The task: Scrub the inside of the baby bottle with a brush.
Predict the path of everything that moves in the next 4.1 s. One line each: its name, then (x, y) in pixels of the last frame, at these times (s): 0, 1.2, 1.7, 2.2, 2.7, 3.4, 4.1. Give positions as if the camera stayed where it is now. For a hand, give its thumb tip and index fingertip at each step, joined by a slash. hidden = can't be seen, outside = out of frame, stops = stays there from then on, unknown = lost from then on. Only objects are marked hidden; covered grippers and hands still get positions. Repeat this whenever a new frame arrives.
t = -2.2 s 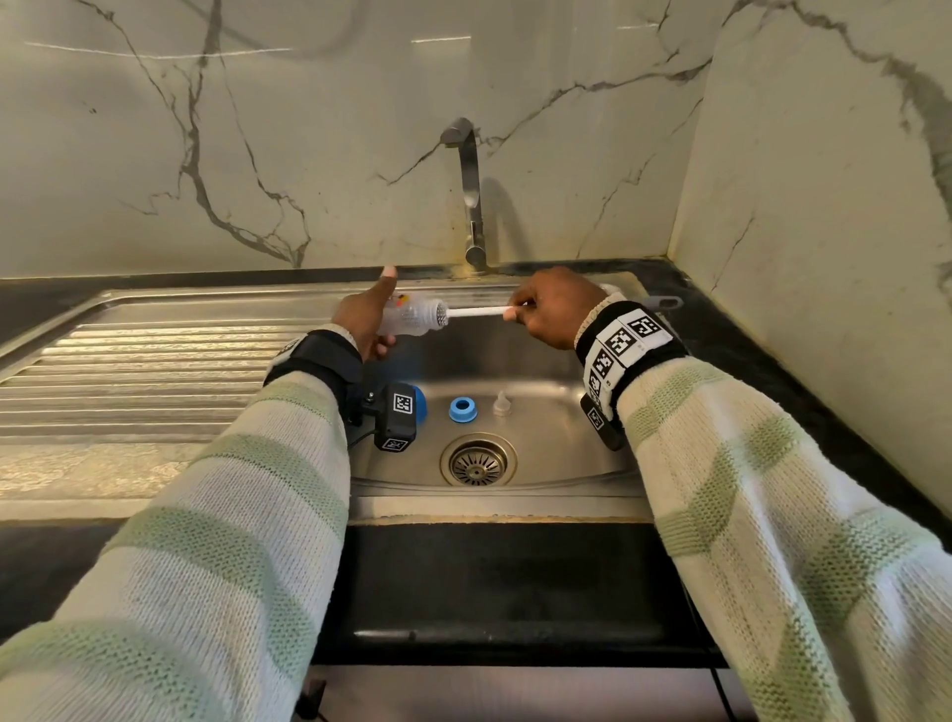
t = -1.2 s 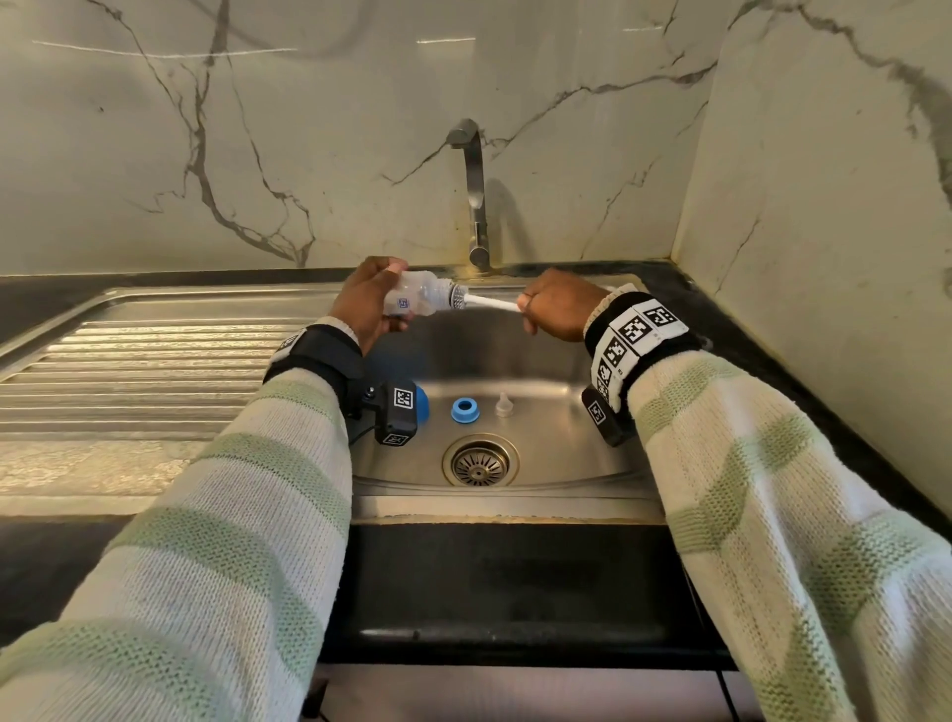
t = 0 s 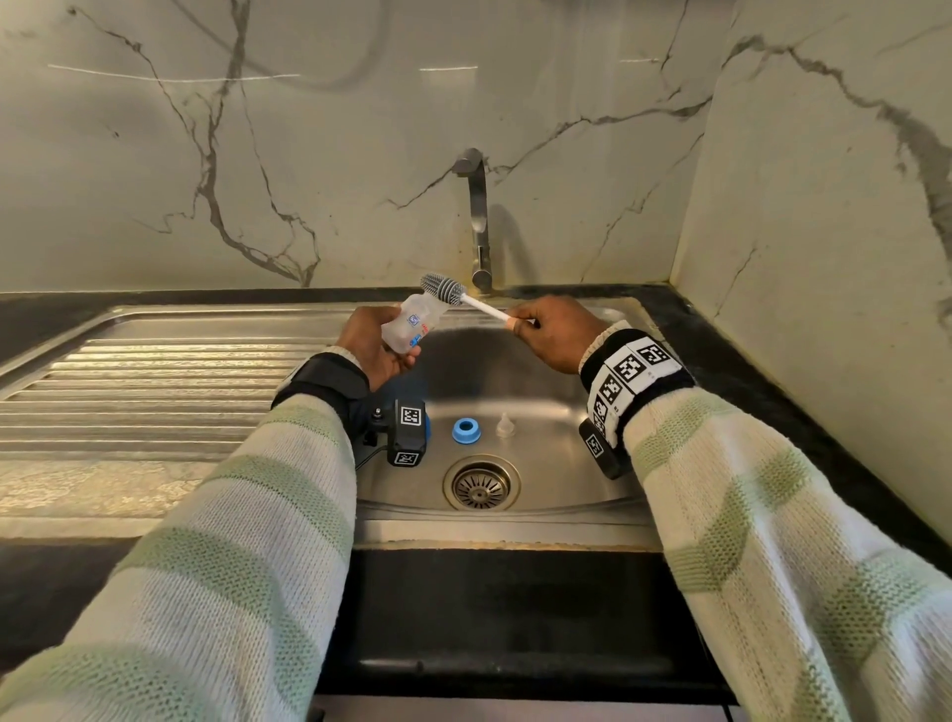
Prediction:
left hand: (399, 313)/(412, 328) (396, 309)/(409, 307) stops

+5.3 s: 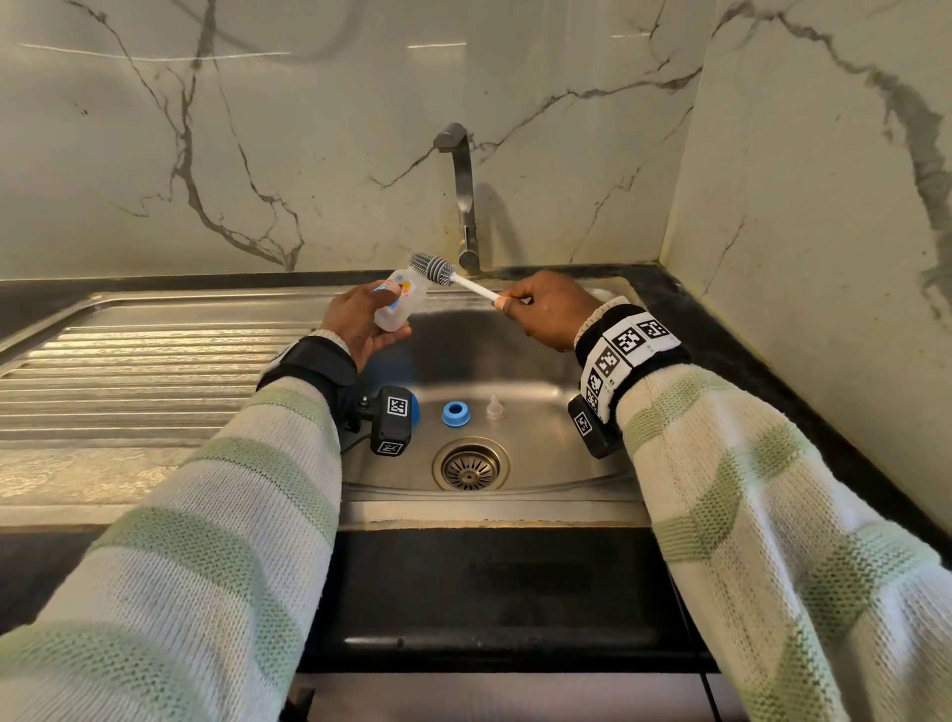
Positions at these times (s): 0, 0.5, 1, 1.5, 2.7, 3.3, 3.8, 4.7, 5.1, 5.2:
left hand: (396, 291)/(393, 289) (395, 285)/(394, 292) (401, 286)/(396, 287) (399, 288)/(400, 288) (403, 290)/(401, 294) (409, 296)/(404, 294) (404, 291)/(401, 295) (406, 293)/(404, 297) (414, 304)/(406, 304) (414, 302)/(406, 304)

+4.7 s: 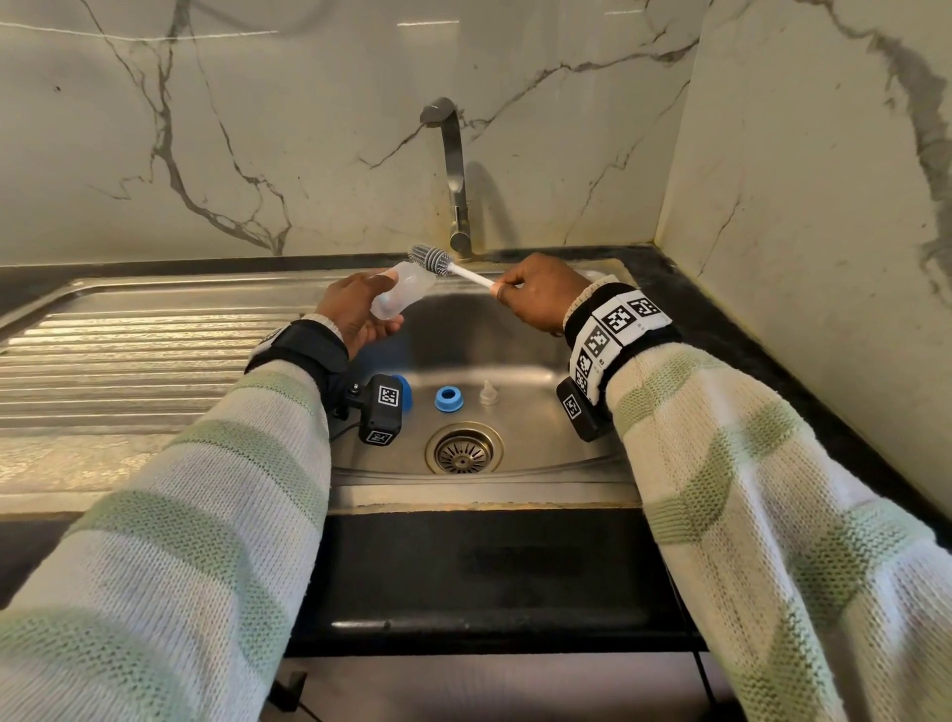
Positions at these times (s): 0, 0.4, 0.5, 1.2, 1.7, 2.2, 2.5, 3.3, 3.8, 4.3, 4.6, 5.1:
clear baby bottle: (402, 289) (402, 290) (402, 289) (397, 286) (393, 280) (386, 280) (385, 277) (383, 276) (378, 272) stops
bottle brush with gray head and white handle: (473, 277) (469, 280) (472, 276) (464, 277) (468, 268) (453, 269) (450, 268) (450, 279) (453, 266) (458, 270) (447, 288) (439, 292)
left hand: (395, 275)/(394, 280) (403, 287)/(396, 288) (404, 285)/(395, 287) (388, 266)/(388, 282) (375, 261)/(388, 272) (380, 263)/(384, 273) (386, 267)/(391, 275) (365, 267)/(391, 271) (361, 256)/(380, 271) (365, 254)/(385, 271) (359, 258)/(380, 272) (364, 250)/(384, 268)
right hand: (495, 282)/(497, 294) (496, 282)/(498, 297) (495, 282)/(497, 295) (493, 279)/(494, 293) (487, 277)/(489, 290) (481, 276)/(480, 286) (480, 280)/(477, 285) (477, 291)/(478, 306) (474, 285)/(471, 295) (482, 281)/(478, 289) (476, 294)/(472, 305) (470, 292)/(467, 303)

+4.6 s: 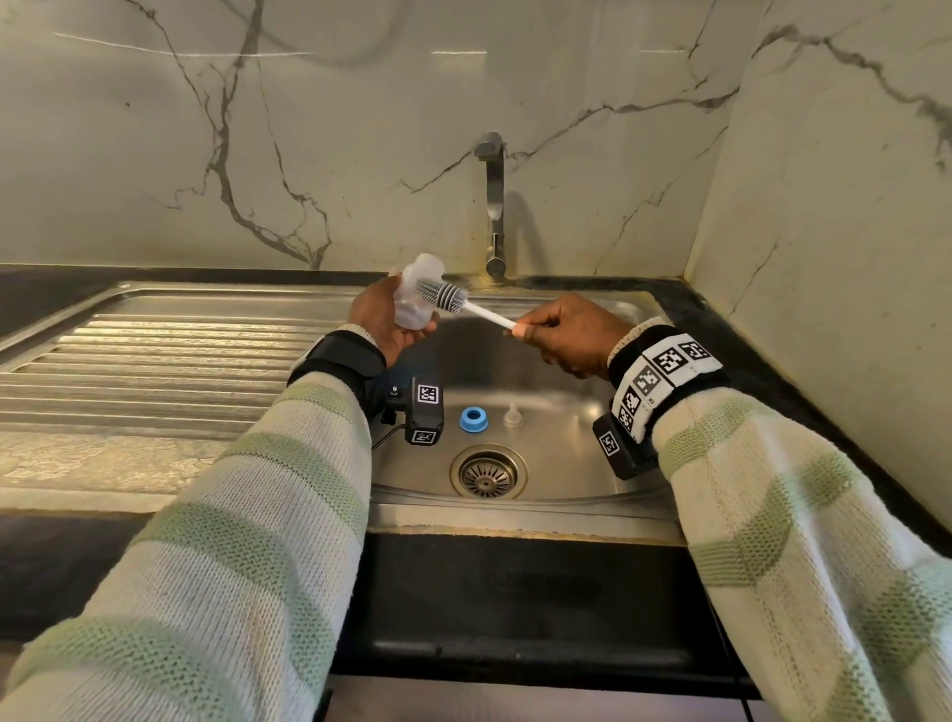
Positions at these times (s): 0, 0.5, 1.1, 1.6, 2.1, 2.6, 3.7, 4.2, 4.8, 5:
bottle brush with gray head and white handle: (488, 314) (480, 318) (498, 295) (493, 298) (490, 300) (494, 302) (485, 303) (486, 311) (494, 304) (491, 305)
left hand: (402, 279)/(418, 292) (407, 272)/(423, 290) (415, 274)/(434, 290) (404, 275)/(425, 294) (411, 272)/(429, 295) (404, 278)/(429, 298) (410, 270)/(435, 293) (399, 276)/(433, 295) (408, 280)/(437, 300) (400, 267)/(435, 293)

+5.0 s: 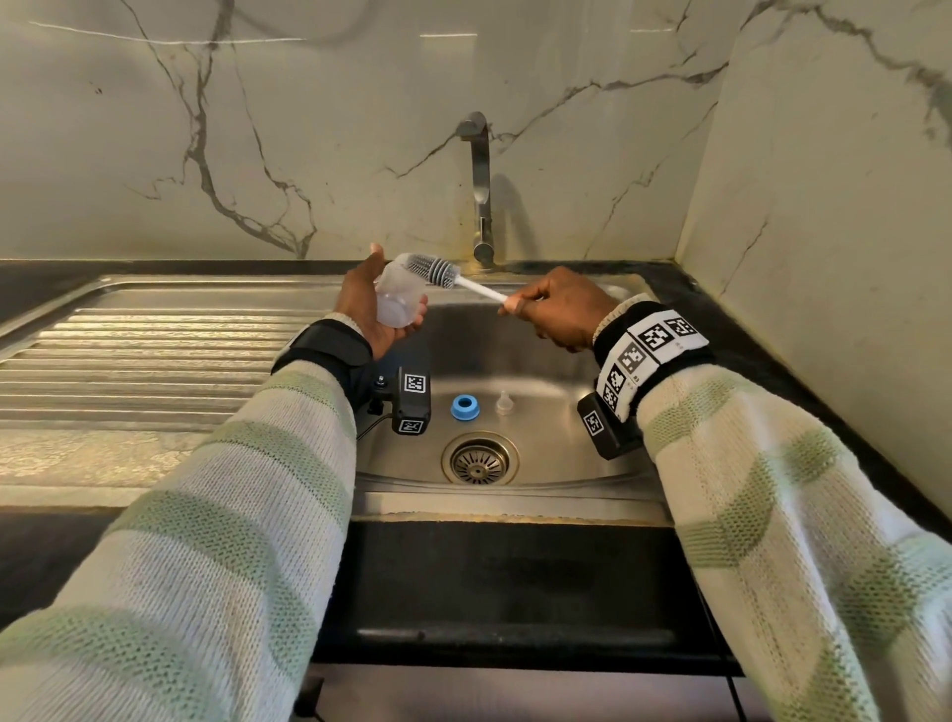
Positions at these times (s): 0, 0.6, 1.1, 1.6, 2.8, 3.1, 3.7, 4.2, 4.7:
bottle brush with gray head and white handle: (478, 289) (469, 312) (473, 294) (487, 310) (477, 308) (484, 305) (485, 301) (498, 308) (486, 309)
left hand: (384, 252)/(421, 278) (389, 266)/(419, 279) (378, 254)/(388, 272) stops
right hand: (507, 307)/(500, 321) (501, 315)/(493, 328) (503, 306)/(501, 321) (510, 316)/(511, 331) (503, 316)/(502, 329) (510, 310)/(513, 323) (510, 308)/(516, 322) (518, 315)/(525, 331) (513, 315)/(519, 330)

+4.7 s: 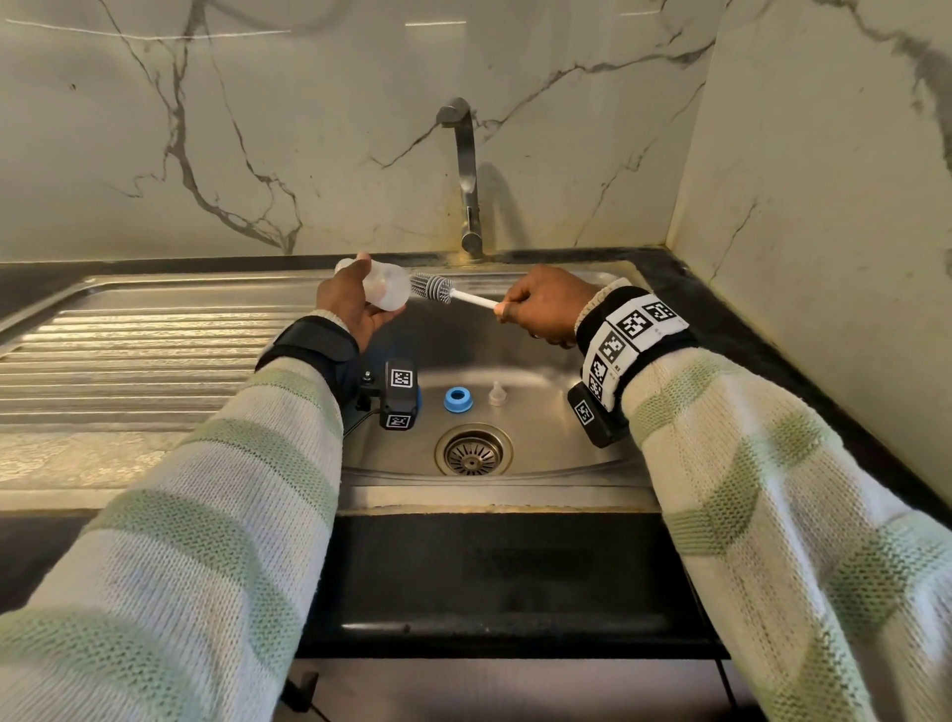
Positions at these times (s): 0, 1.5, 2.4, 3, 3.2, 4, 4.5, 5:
clear baby bottle: (376, 283) (388, 293) (401, 343) (403, 317) (403, 322) (423, 325) (435, 328) (483, 328)
bottle brush with gray head and white handle: (473, 299) (490, 287) (487, 296) (485, 303) (484, 299) (478, 278) (489, 275) (493, 271)
left hand: (372, 259)/(369, 270) (398, 268)/(383, 284) (428, 326)/(406, 320) (420, 311)/(403, 311) (420, 317)/(406, 312) (436, 325)/(415, 304) (443, 329)/(420, 301) (493, 324)/(465, 312)
right hand: (499, 305)/(507, 319) (512, 297)/(521, 313) (510, 304)/(524, 325) (504, 312)/(516, 330) (500, 308)/(510, 325) (501, 294)/(509, 316) (510, 289)/(519, 311) (510, 287)/(517, 303)

